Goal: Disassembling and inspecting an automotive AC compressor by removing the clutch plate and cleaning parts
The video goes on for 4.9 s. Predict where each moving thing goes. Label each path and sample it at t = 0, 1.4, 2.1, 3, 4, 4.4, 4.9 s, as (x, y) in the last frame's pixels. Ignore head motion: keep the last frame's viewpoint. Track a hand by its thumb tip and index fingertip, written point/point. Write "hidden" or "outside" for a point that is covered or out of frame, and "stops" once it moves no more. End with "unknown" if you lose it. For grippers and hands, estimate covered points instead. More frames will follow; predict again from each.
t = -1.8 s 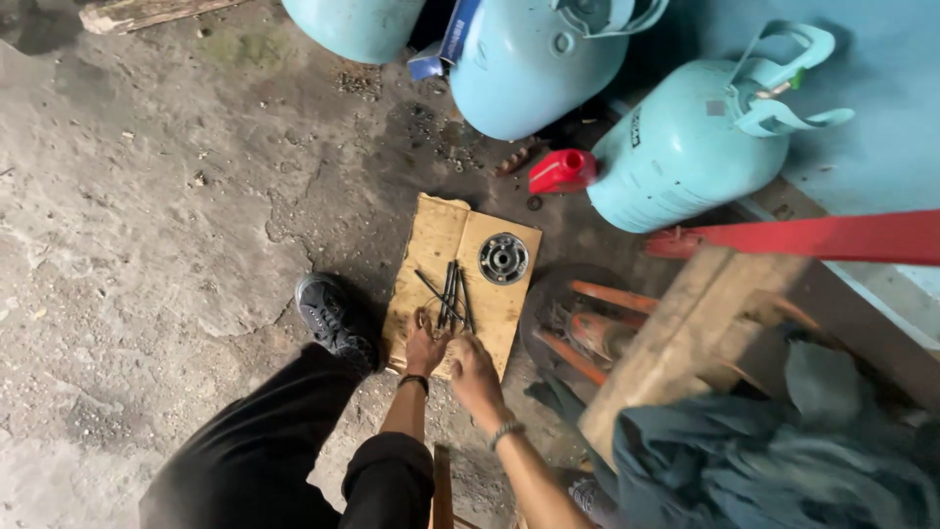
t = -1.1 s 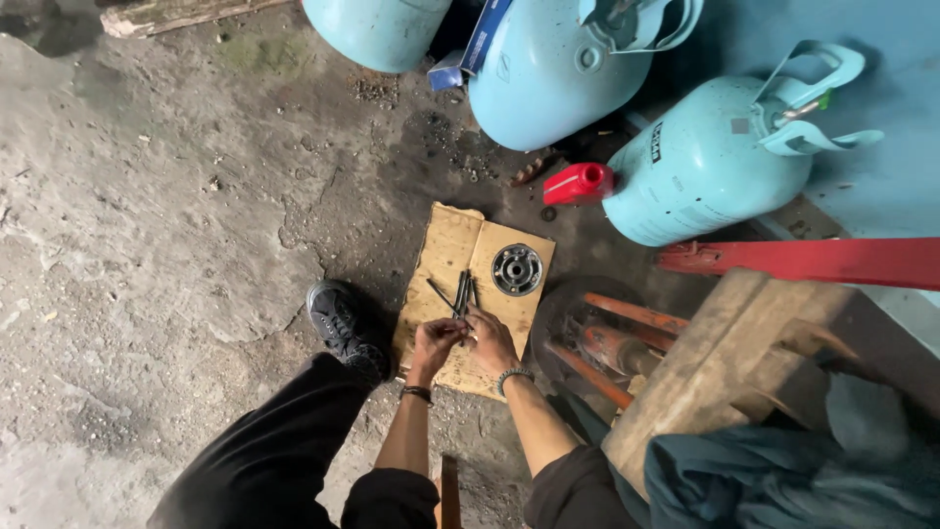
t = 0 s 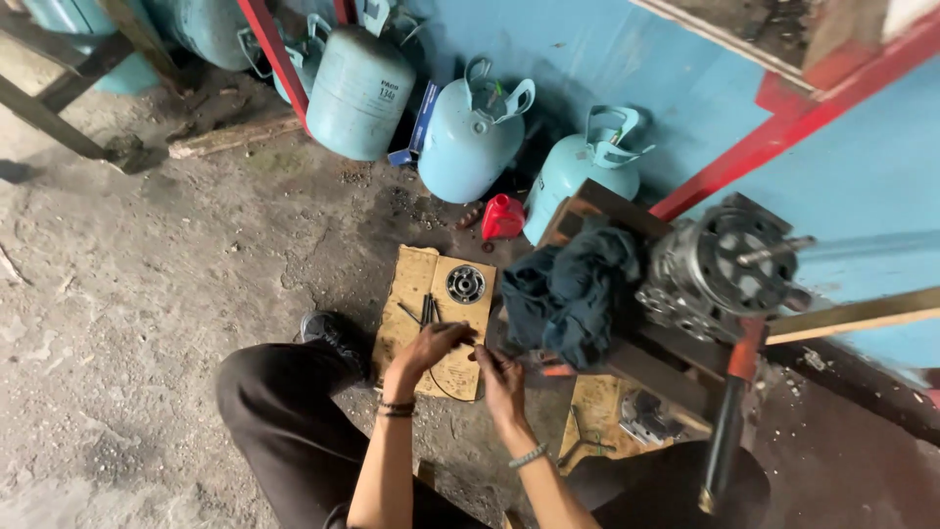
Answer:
large thin black O-ring: (454, 370) (598, 420) (622, 401) (637, 411) (584, 426) (591, 447) (582, 428)
left hand: (471, 325)/(474, 336) (601, 419)/(590, 417) (569, 381)/(564, 388) (501, 328)/(493, 327) (596, 427)/(581, 419) (589, 447)/(574, 437) (561, 425)/(557, 425)
right hand: (479, 351)/(471, 363) (600, 428)/(606, 412) (703, 411)/(693, 400) (647, 409)/(638, 401) (599, 426)/(593, 414) (602, 456)/(598, 450) (625, 440)/(625, 406)

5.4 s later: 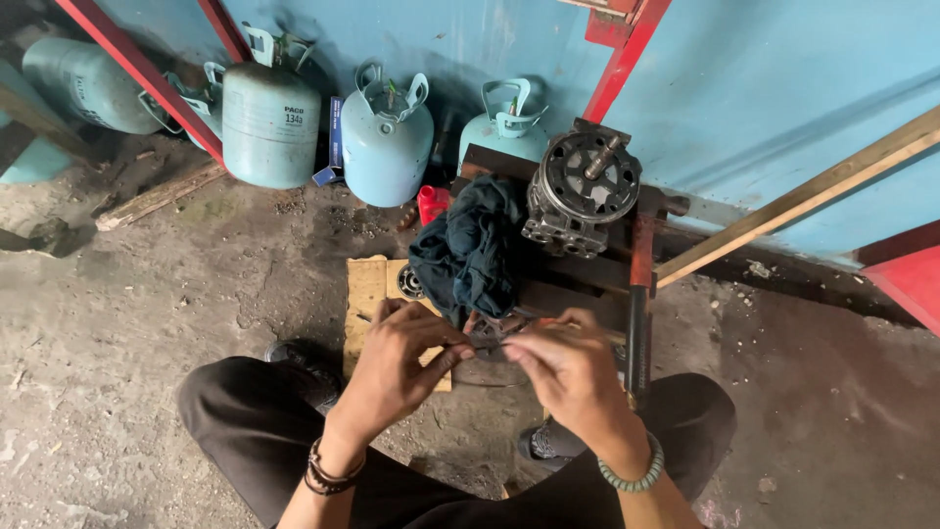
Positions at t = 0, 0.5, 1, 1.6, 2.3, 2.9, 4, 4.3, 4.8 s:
large thin black O-ring: (489, 364) (491, 355) (505, 344) (543, 328) (531, 324) (518, 327) (511, 369) (514, 361) (487, 365)
left hand: (474, 359)/(466, 353) (494, 363)/(485, 353) (473, 318)/(468, 324) (399, 303)/(394, 302) (379, 286)/(384, 313) (439, 326)/(439, 336) (493, 371)/(489, 369) (454, 363)/(456, 373) (481, 362)/(473, 354)
right hand: (505, 349)/(500, 349) (496, 369)/(493, 340) (542, 317)/(533, 311) (569, 329)/(565, 316) (562, 320)/(557, 309) (543, 329)/(540, 315) (549, 364)/(541, 354) (582, 350)/(572, 338) (488, 364)/(490, 359)

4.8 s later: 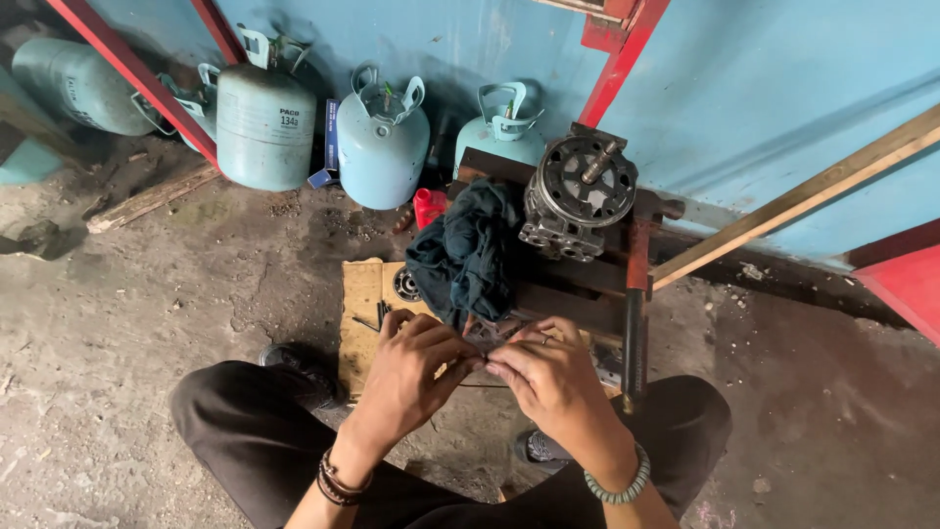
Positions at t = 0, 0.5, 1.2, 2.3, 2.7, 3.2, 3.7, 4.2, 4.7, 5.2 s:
large thin black O-ring: (488, 369) (559, 336) (529, 353) (542, 332) (555, 339) (564, 289) (586, 173) (584, 177) (581, 181) (578, 182)
dark teal rag: (463, 254) (463, 254) (462, 254) (485, 243) stops
left hand: (481, 367)/(474, 358) (429, 326)/(400, 340) (441, 322)/(444, 335) (497, 324)/(508, 307) (518, 325)/(520, 326) (514, 272)/(512, 278) (529, 153)/(537, 144) (533, 157)/(543, 148) stops
right hand: (489, 368)/(491, 363) (591, 337)/(589, 327) (557, 336)/(552, 327) (576, 325)/(571, 313) (601, 320)/(591, 311) (626, 285)/(618, 285) (642, 161)/(640, 157) (639, 168)/(638, 163) (630, 174)/(632, 169) (621, 177)/(625, 167)

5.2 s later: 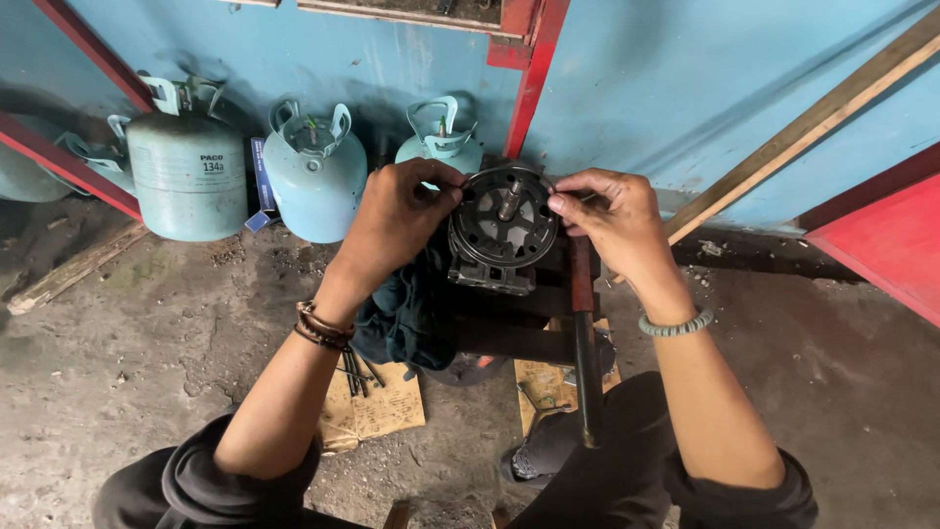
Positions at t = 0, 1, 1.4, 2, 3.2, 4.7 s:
left hand: (456, 196)/(462, 185) (455, 195)/(465, 180) (448, 193)/(464, 179) (451, 192)/(466, 178) (451, 229)/(462, 180) (454, 238)/(449, 175)
right hand: (552, 202)/(556, 189) (549, 198)/(555, 187) (549, 194)/(551, 184) (547, 196)/(541, 186) (551, 242)/(555, 196) (500, 309)/(543, 214)

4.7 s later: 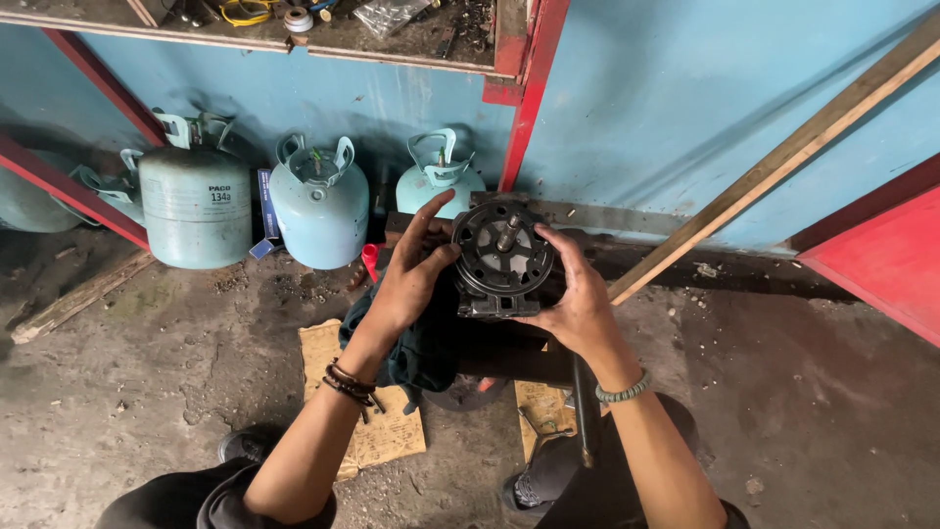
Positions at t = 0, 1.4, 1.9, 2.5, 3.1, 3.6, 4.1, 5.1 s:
round metal compressor cover: hidden (382, 332) (382, 332) (382, 332) (382, 332) (379, 341) (379, 346) (373, 352)
left hand: (456, 253)/(452, 196) (299, 332)/(296, 308) (287, 344)/(317, 374) (348, 356)/(339, 353) (387, 363)/(375, 364) (382, 360)/(375, 360) (378, 365)/(376, 358) (400, 311)/(391, 296)
right hand: (501, 321)/(539, 231) (515, 341)/(601, 303) (529, 386)/(528, 402) (501, 356)/(495, 356) (555, 421)/(543, 416) (353, 424)/(357, 411) (343, 402)/(352, 392) (428, 472)/(437, 448)

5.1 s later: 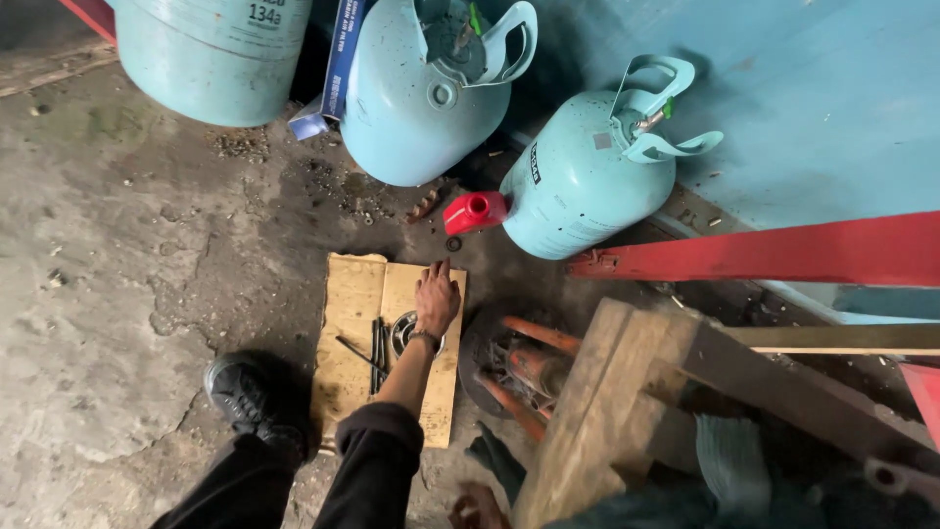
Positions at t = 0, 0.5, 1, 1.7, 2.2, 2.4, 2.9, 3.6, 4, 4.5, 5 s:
small dark shaft seal ring: (454, 242) (446, 258) (480, 296) (518, 456) (542, 522) outside outside outside (420, 399) hidden hidden
left hand: (453, 286)/(446, 260) (438, 255)/(440, 252) (473, 305)/(479, 300) (513, 463)/(529, 474) outside outside outside outside (417, 382)/(425, 396) (389, 353)/(393, 351) (402, 326)/(396, 318)

